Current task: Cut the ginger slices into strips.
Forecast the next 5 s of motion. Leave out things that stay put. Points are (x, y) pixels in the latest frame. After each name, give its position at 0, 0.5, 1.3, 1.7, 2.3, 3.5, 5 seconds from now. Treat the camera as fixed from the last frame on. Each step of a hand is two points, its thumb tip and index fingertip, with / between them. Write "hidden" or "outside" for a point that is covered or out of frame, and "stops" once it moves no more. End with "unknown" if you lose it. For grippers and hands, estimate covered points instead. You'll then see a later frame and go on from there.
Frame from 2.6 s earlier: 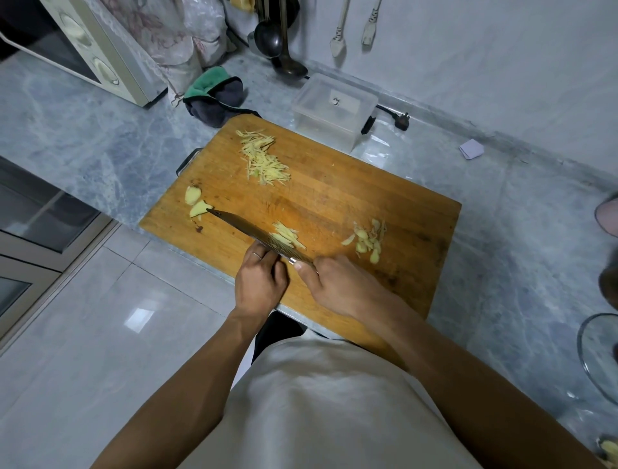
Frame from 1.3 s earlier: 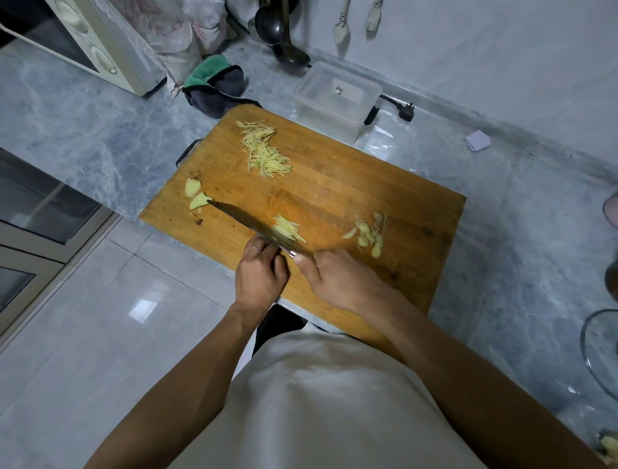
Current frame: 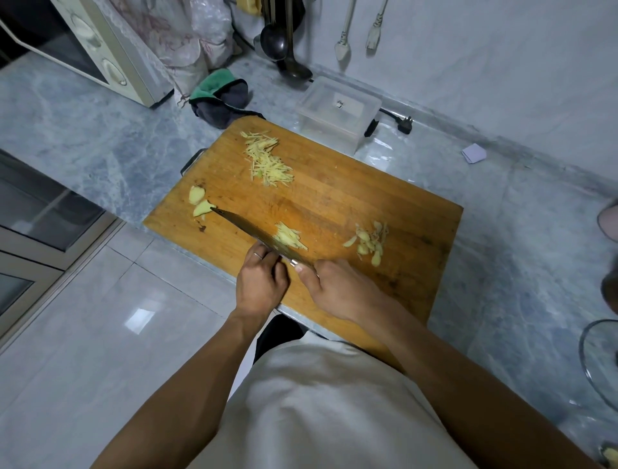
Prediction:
kitchen knife: (267, 240) (265, 241) (263, 237) (265, 238) (265, 234) (265, 234) (292, 219)
left hand: (274, 265)/(279, 262) (273, 264)/(276, 267) (274, 265)/(277, 265) (273, 265)/(279, 262) (272, 262)/(277, 257) (271, 261)/(277, 252) (247, 236)/(252, 226)
right hand: (297, 261)/(318, 285) (295, 264)/(318, 285) (290, 262)/(310, 283) (295, 262)/(317, 286) (295, 257)/(317, 289) (296, 257)/(318, 290) (324, 245)/(347, 273)

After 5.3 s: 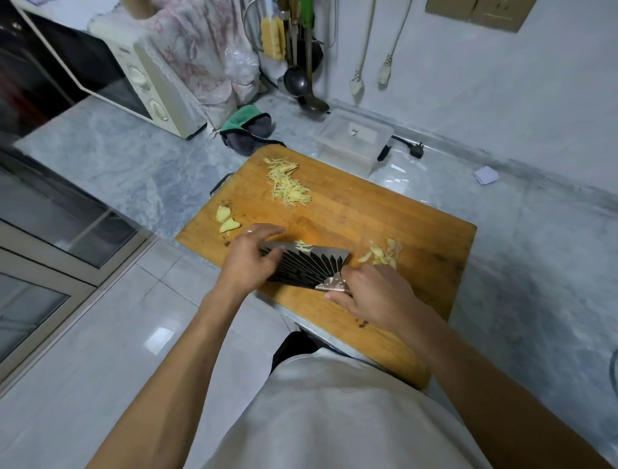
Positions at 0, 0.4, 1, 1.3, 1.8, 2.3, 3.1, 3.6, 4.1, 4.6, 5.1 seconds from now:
kitchen knife: (299, 268) (296, 273) (333, 220) (330, 215) (339, 195) (334, 185) (327, 175) (324, 169) (319, 160) (307, 138) (285, 90)
small bunch of ginger strips: (303, 247) (303, 247) (303, 247) (309, 255) (291, 198) (293, 189) hidden hidden hidden hidden hidden
left hand: (281, 244)/(284, 226) (302, 241)/(303, 244) (289, 248)/(294, 246) (299, 258)/(315, 247) (288, 204)/(289, 200) (277, 170)/(281, 168) (282, 181)/(285, 179) (280, 185)/(282, 182) (282, 179)/(286, 177) (275, 163)/(276, 166) (270, 156)/(272, 152)
right hand: (323, 291)/(347, 285) (325, 302)/(349, 286) (353, 253)/(378, 275) (350, 249)/(378, 270) (357, 227)/(377, 258) (352, 218)/(369, 247) (343, 204)/(354, 237) (337, 198)/(346, 233) (331, 189)/(340, 229) (310, 185)/(322, 197) (274, 144)/(286, 139)

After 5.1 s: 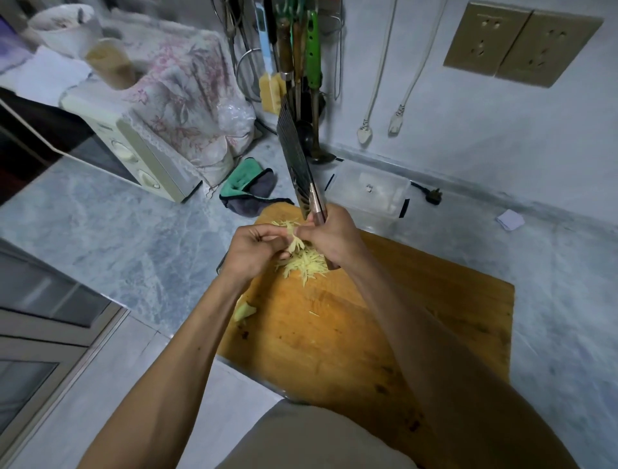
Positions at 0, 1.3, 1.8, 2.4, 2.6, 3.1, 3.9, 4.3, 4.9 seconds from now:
kitchen knife: (301, 169) (307, 186) (324, 210) (331, 233) (330, 239) (312, 256) (285, 290) (312, 286) (299, 284)
triangular ginger slice: (244, 310) (244, 310) (244, 310) (244, 310) (244, 311) (242, 314) (238, 319) (261, 331) (243, 339)
left hand: (288, 240)/(291, 236) (278, 240)/(291, 237) (290, 242)/(300, 243) (290, 256)/(307, 250) (292, 252)/(309, 237) (256, 306)/(264, 296) (245, 314)/(239, 310) (265, 321)/(268, 313) (237, 293)/(231, 292)
right hand: (293, 229)/(307, 223) (314, 239)/(325, 238) (345, 268)/(360, 270) (351, 289)/(366, 292) (350, 285)/(372, 300) (340, 282)/(341, 315) (311, 330)/(344, 347) (336, 330)/(363, 355) (323, 330)/(350, 349)

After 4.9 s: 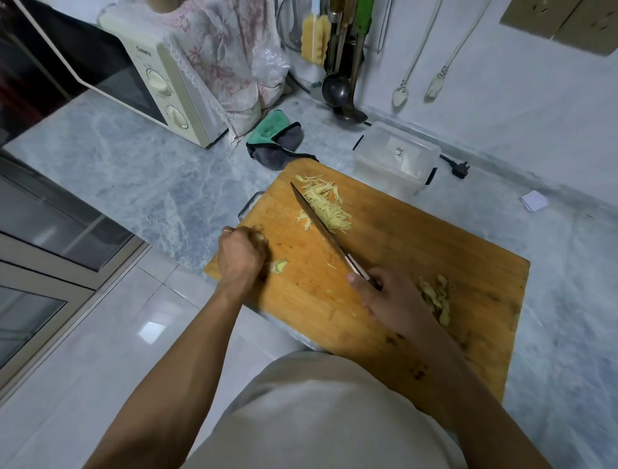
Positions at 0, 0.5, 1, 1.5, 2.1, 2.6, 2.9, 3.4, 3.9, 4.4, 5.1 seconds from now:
kitchen knife: (326, 230) (360, 231) (357, 238) (357, 243) (357, 243) (355, 240) (357, 241) (361, 225) (364, 230) (370, 227) (363, 229)
rounded ginger slice: (258, 238) (328, 271) (322, 273) (315, 276) (307, 272) (319, 265) (322, 267) (326, 268) (328, 269) (327, 267) (340, 280)
left hand: (259, 238)/(253, 237) (321, 273)/(326, 265) (314, 273)/(315, 271) (305, 277)/(309, 271) (294, 273)/(295, 276) (308, 271)/(320, 249) (313, 268)/(323, 252) (305, 274)/(315, 269) (323, 266)/(323, 263) (317, 263)/(315, 257) (276, 270)/(282, 255)
right hand: (347, 274)/(368, 297) (379, 273)/(396, 305) (376, 281)/(392, 310) (379, 286)/(394, 316) (377, 285)/(389, 315) (374, 286)/(388, 312) (374, 288)/(391, 313) (371, 285)/(387, 298) (374, 289)/(393, 305) stops

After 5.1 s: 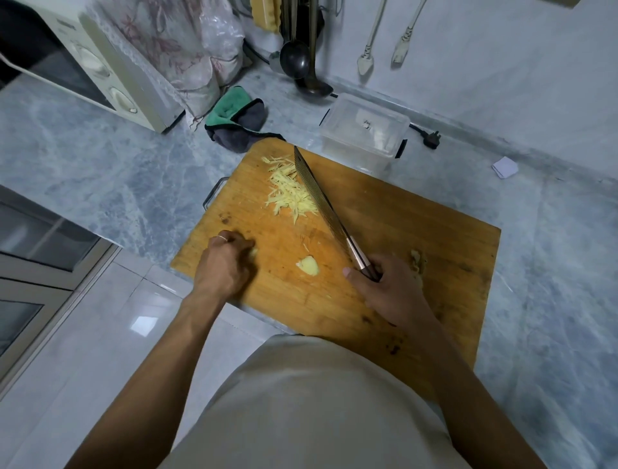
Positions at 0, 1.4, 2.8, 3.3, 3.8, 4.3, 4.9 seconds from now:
kitchen knife: (328, 211) (326, 257) (318, 276) (313, 276) stops
rounded ginger slice: (308, 265) (317, 273) hidden hidden hidden hidden hidden
left hand: (246, 259)/(251, 243) (299, 274)/(309, 263) (304, 287)/(312, 282) stops
right hand: (343, 268)/(363, 283) (364, 287)/(381, 315) (352, 296)/(377, 328) (346, 299)/(363, 323) (348, 297)/(370, 327) stops

